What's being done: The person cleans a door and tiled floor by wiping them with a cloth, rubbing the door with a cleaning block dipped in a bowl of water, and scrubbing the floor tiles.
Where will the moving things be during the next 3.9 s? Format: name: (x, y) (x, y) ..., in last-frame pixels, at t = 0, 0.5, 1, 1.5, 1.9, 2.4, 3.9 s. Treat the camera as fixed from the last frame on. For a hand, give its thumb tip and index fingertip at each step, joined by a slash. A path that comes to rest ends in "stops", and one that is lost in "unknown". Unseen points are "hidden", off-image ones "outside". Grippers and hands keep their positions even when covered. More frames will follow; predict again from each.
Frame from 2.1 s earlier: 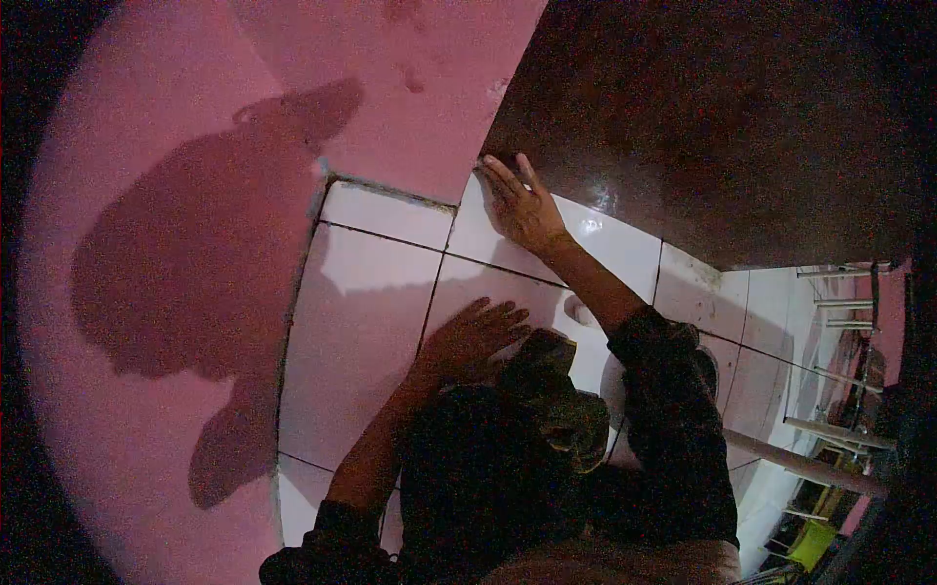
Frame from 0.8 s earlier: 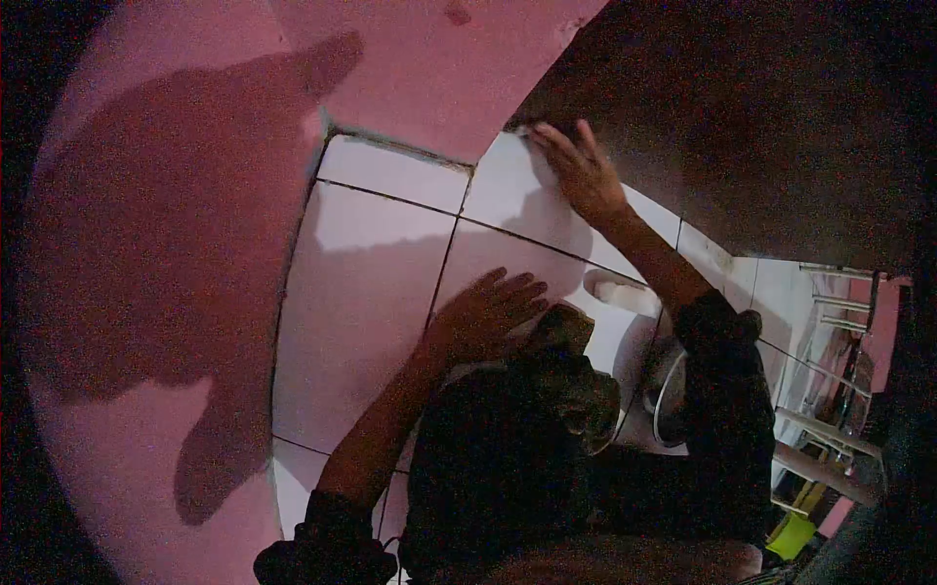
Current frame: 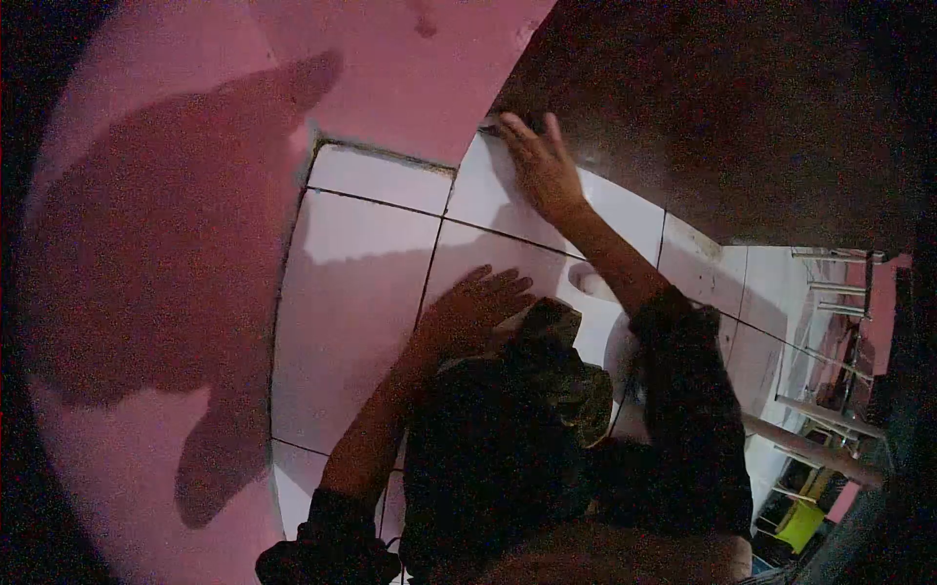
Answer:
small white cloth scrap: (493, 126) (560, 118) (579, 63) (576, 49) (542, 82) (499, 132) (511, 102)
right hand: (523, 167)/(501, 129) (584, 178)/(572, 133) (606, 117)/(591, 79) (599, 95)/(572, 54) (561, 124)/(542, 82) (504, 151)/(496, 135) (527, 117)/(519, 105)

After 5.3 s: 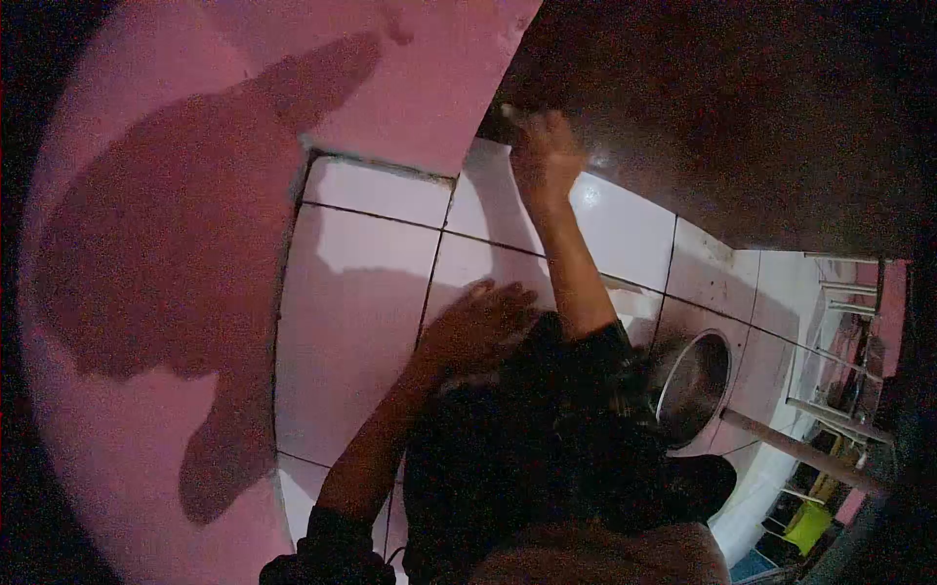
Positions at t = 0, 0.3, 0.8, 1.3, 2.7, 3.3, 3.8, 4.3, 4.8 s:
small white cloth scrap: (511, 113) (498, 128) (559, 174) hidden hidden hidden hidden hidden hidden
left hand: (517, 339)/(532, 308) (514, 336)/(531, 305) (515, 348)/(536, 310) (511, 338)/(530, 310) (384, 531)/(378, 509) (394, 535)/(387, 512) (502, 555)/(489, 540) (585, 446)/(601, 420) (581, 449)/(595, 422)
right hand: (528, 124)/(526, 119) (514, 136)/(509, 130) (564, 175)/(563, 169) (710, 383)/(709, 376) (680, 347)/(682, 340) (671, 339)/(666, 337) (658, 336)/(669, 325) (667, 373)/(677, 358) (705, 373)/(708, 358)

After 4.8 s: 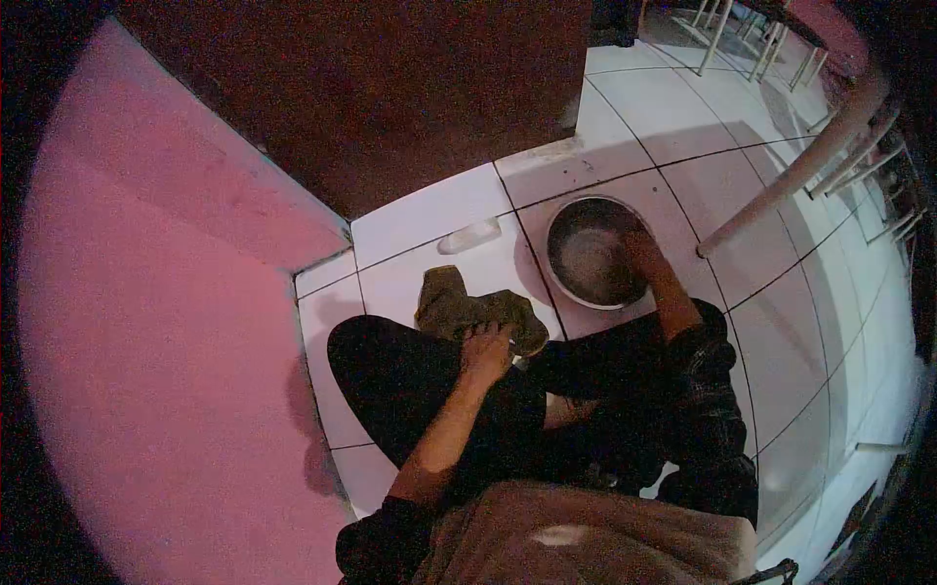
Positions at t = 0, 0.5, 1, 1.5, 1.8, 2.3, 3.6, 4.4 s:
small white cloth scrap: hidden hidden hidden hidden hidden hidden (512, 281) (704, 270)
round metal bowl: (600, 252) (638, 251) stops
left hand: (509, 353)/(507, 326) (510, 351)/(508, 327) (511, 352)/(508, 326) (512, 351)/(507, 327) (512, 350)/(506, 326) (511, 349)/(510, 323) (513, 286)/(507, 279) (508, 313)/(507, 293)
right hand: (614, 232)/(613, 220) (653, 231)/(654, 221) (639, 237)/(643, 226) (633, 242)/(640, 232) (645, 231)/(648, 211) (641, 233)/(644, 220) (518, 286)/(517, 279) (700, 264)/(705, 265)

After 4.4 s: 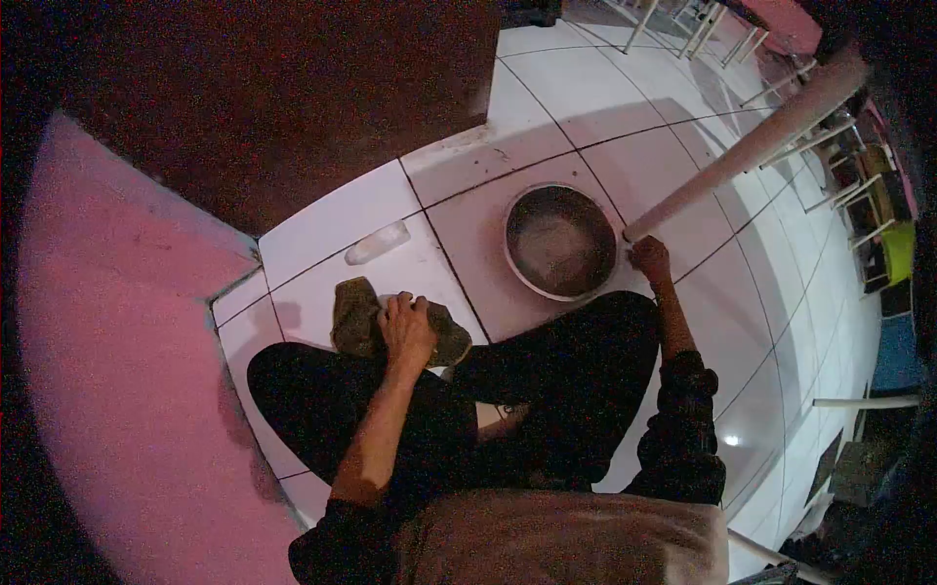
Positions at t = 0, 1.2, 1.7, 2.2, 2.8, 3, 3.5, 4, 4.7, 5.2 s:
white scrub brush: (378, 243) (432, 215) (572, 226) (568, 220) (536, 146) (532, 140) (517, 150) (526, 145) (512, 166) (525, 159)
left hand: (424, 324)/(421, 302) (432, 331)/(429, 318) (459, 296)/(439, 272) (431, 265)/(400, 250) stops
right hand: (628, 248)/(634, 249) (456, 232)/(450, 199) (578, 235)/(584, 210) (567, 229)/(579, 202) (542, 130)/(559, 128) (531, 132)/(547, 126) (520, 140)/(534, 135) (526, 136)/(540, 132) (519, 150)/(533, 145) (521, 152)/(535, 146)

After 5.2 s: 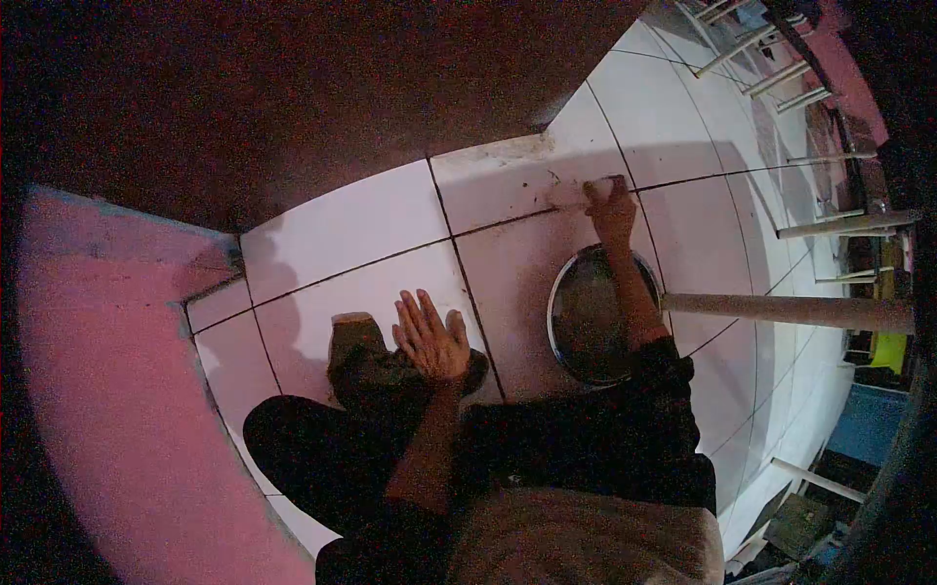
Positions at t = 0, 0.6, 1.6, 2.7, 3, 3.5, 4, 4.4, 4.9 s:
white scrub brush: (584, 195) (564, 198) (521, 211) (508, 210) (497, 215) (512, 193) (530, 197) (567, 177) (561, 173)
right hand: (581, 186)/(598, 181) (563, 188)/(582, 184) (535, 193)/(552, 187) (515, 199)/(536, 189) (503, 201)/(525, 188) (518, 180)/(537, 172) (537, 185)/(553, 180) (576, 163)/(595, 164) (562, 165)/(583, 155)

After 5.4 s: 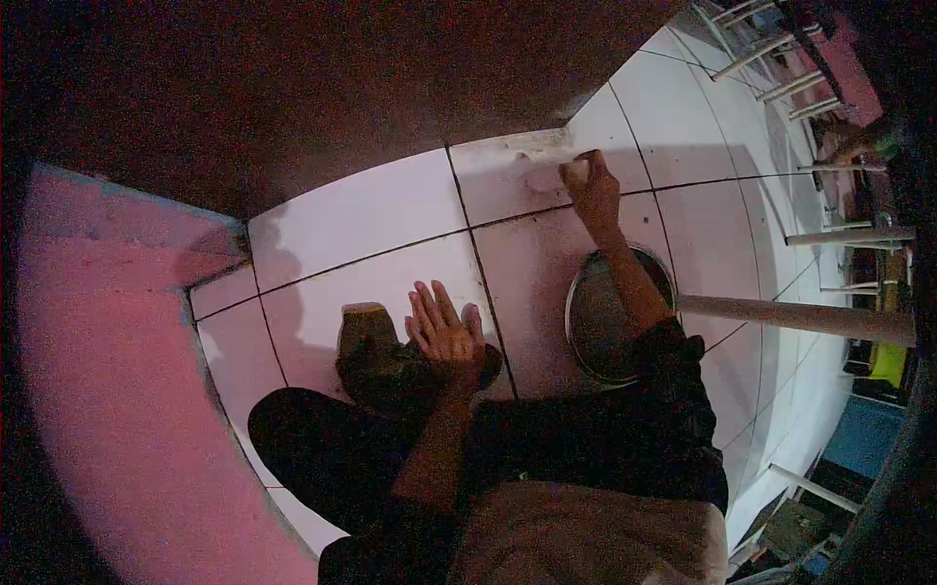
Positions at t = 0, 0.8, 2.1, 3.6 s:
white scrub brush: (556, 175) (582, 164) (576, 191) (539, 171)
right hand: (568, 164)/(587, 156) (580, 156)/(597, 150) (582, 180)/(602, 171) (550, 156)/(569, 148)

